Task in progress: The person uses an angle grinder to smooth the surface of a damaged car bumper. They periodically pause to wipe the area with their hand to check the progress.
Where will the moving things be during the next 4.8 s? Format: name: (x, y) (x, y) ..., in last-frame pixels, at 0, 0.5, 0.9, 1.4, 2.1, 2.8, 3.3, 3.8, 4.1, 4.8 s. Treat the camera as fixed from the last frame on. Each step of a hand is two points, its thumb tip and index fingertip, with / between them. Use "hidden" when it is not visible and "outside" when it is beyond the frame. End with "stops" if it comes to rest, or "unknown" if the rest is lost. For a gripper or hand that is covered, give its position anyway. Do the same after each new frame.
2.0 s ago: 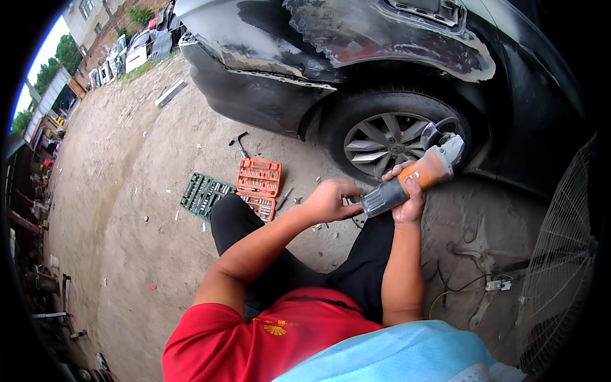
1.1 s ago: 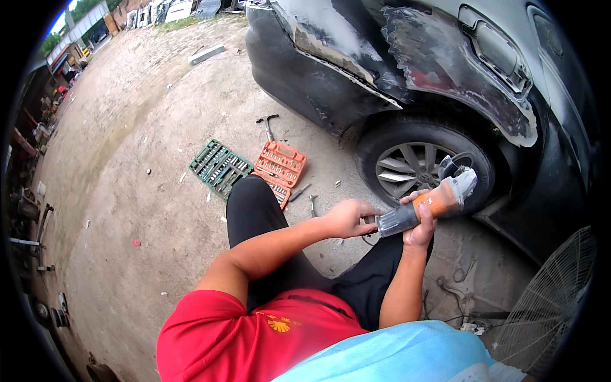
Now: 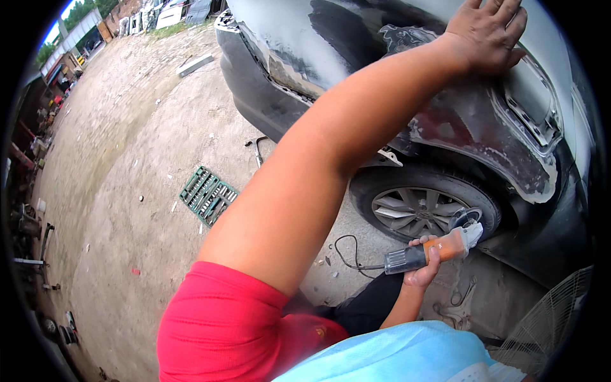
orange and grey angle grinder: (437, 249) (441, 249) (446, 258) (444, 261) (455, 275) (455, 270) (454, 269) (453, 271) stops
left hand: (523, 54)/(521, 3) outside outside unknown
right hand: (434, 249)/(432, 236) (439, 250)/(436, 236) (445, 259)/(444, 243) (441, 264)/(442, 246) (451, 279)/(451, 259) (454, 270)/(453, 255) (454, 270)/(453, 254) (452, 271)/(450, 255) (450, 271)/(448, 255) (449, 271)/(445, 255)

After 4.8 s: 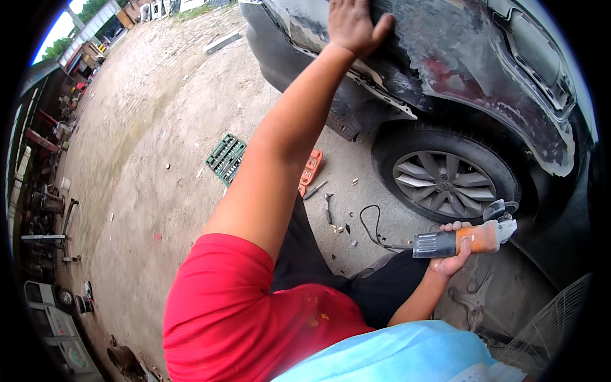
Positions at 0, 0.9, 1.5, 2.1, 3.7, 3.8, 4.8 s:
orange and grey angle grinder: (467, 240) (465, 241) (450, 238) (449, 236) (446, 235) stops
left hand: (389, 14)/outside (310, 85)/(358, 75) (278, 91)/(315, 84) (265, 95)/(285, 87) (319, 102)/(323, 96) (319, 102)/(323, 96) (364, 132)/(364, 120)
right hand: (467, 240)/(464, 223) (465, 242)/(462, 224) (449, 240)/(448, 220) (445, 236)/(446, 218) (446, 236)/(444, 217) (446, 235)/(444, 216) (440, 238)/(439, 218)

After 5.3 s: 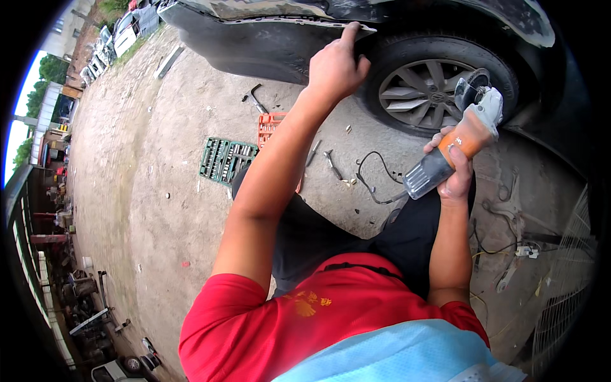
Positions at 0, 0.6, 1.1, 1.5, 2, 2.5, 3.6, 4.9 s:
orange and grey angle grinder: (457, 147) (461, 149) (467, 152) (471, 151) (473, 156) (473, 156) (473, 157) (478, 167)
left hand: (362, 59)/(350, 26) (333, 53)/(326, 25) (304, 37)/(282, 21) (343, 39)/(339, 22) (378, 88)/(376, 72) outside (368, 121)/(367, 116) (391, 34)/(375, 22)
right hand: (455, 149)/(445, 129) (462, 152)/(451, 131) (466, 155)/(454, 133) (472, 154)/(459, 132) (476, 155)/(462, 134) (476, 159)/(462, 136) (477, 160)/(464, 138) (485, 176)/(471, 149)

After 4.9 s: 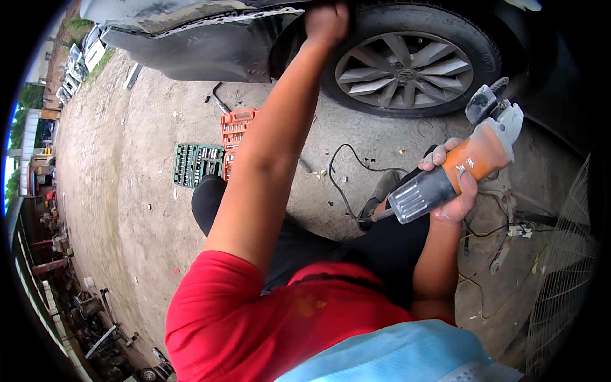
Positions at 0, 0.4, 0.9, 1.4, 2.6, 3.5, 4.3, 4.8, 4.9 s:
orange and grey angle grinder: (462, 164) (475, 159) (470, 159) (435, 146) (309, 131) (261, 135) (199, 134) (189, 144) (195, 146)
cream plastic seat: hidden hidden hidden hidden (331, 241) (331, 261) (309, 240) (297, 228) (297, 232)
left hand: (353, 10)/outside (336, 126)/(330, 103) (376, 153)/(372, 127) (386, 207)/(379, 155) (265, 287)/(265, 289) (278, 296)/(284, 302) (232, 268)/(238, 273) (235, 264)/(241, 268) (237, 259)/(242, 263)
right hand: (470, 176)/(453, 142) (481, 169)/(463, 138) (472, 165)/(458, 134) (430, 147)/(421, 121) (294, 153)/(282, 105) (264, 148)/(267, 137) (200, 166)/(204, 135) (190, 174)/(190, 153) (193, 174)/(197, 154)

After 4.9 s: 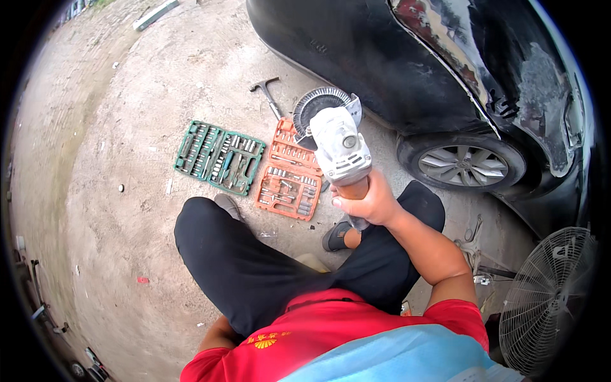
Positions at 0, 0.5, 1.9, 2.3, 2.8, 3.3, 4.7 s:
orange and grey angle grinder: (347, 168) (339, 146) (445, 172) (479, 183) (456, 179) (431, 176) (480, 130)
cream plastic seat: (310, 263) (293, 256) hidden hidden hidden hidden hidden
left hand: (237, 283)/(238, 287) (228, 252)/(229, 258) unknown
right hand: (337, 204)/(335, 176) (329, 175)/(329, 149) (438, 176)/(441, 156) (448, 209)/(451, 191) unknown

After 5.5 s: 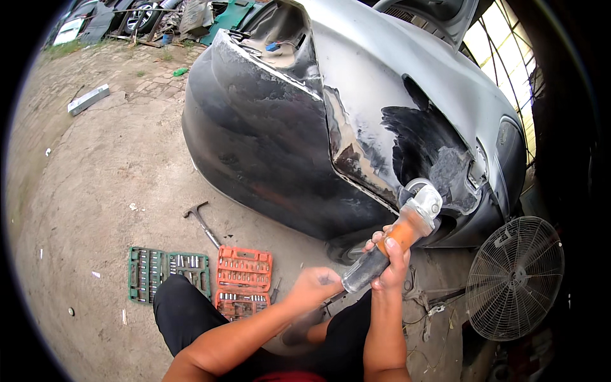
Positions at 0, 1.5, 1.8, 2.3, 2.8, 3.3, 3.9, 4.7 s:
orange and grey angle grinder: (398, 236) (382, 245) (378, 218) (374, 173) (366, 170) (361, 200) (405, 217) (431, 217)
left hand: (343, 285)/(342, 285) (368, 298)/(351, 275) (373, 277)/(354, 253) (397, 242)/(377, 215) (403, 238)/(382, 208) (404, 260)/(390, 235) (396, 274)/(381, 249) (382, 270)/(381, 270)
right hand: (390, 241)/(387, 228) (357, 263)/(366, 249) (354, 238)/(366, 219) (350, 200)/(361, 175) (344, 199)/(355, 171) (349, 230)/(363, 205) (377, 237)/(387, 224) (418, 222)/(420, 208)

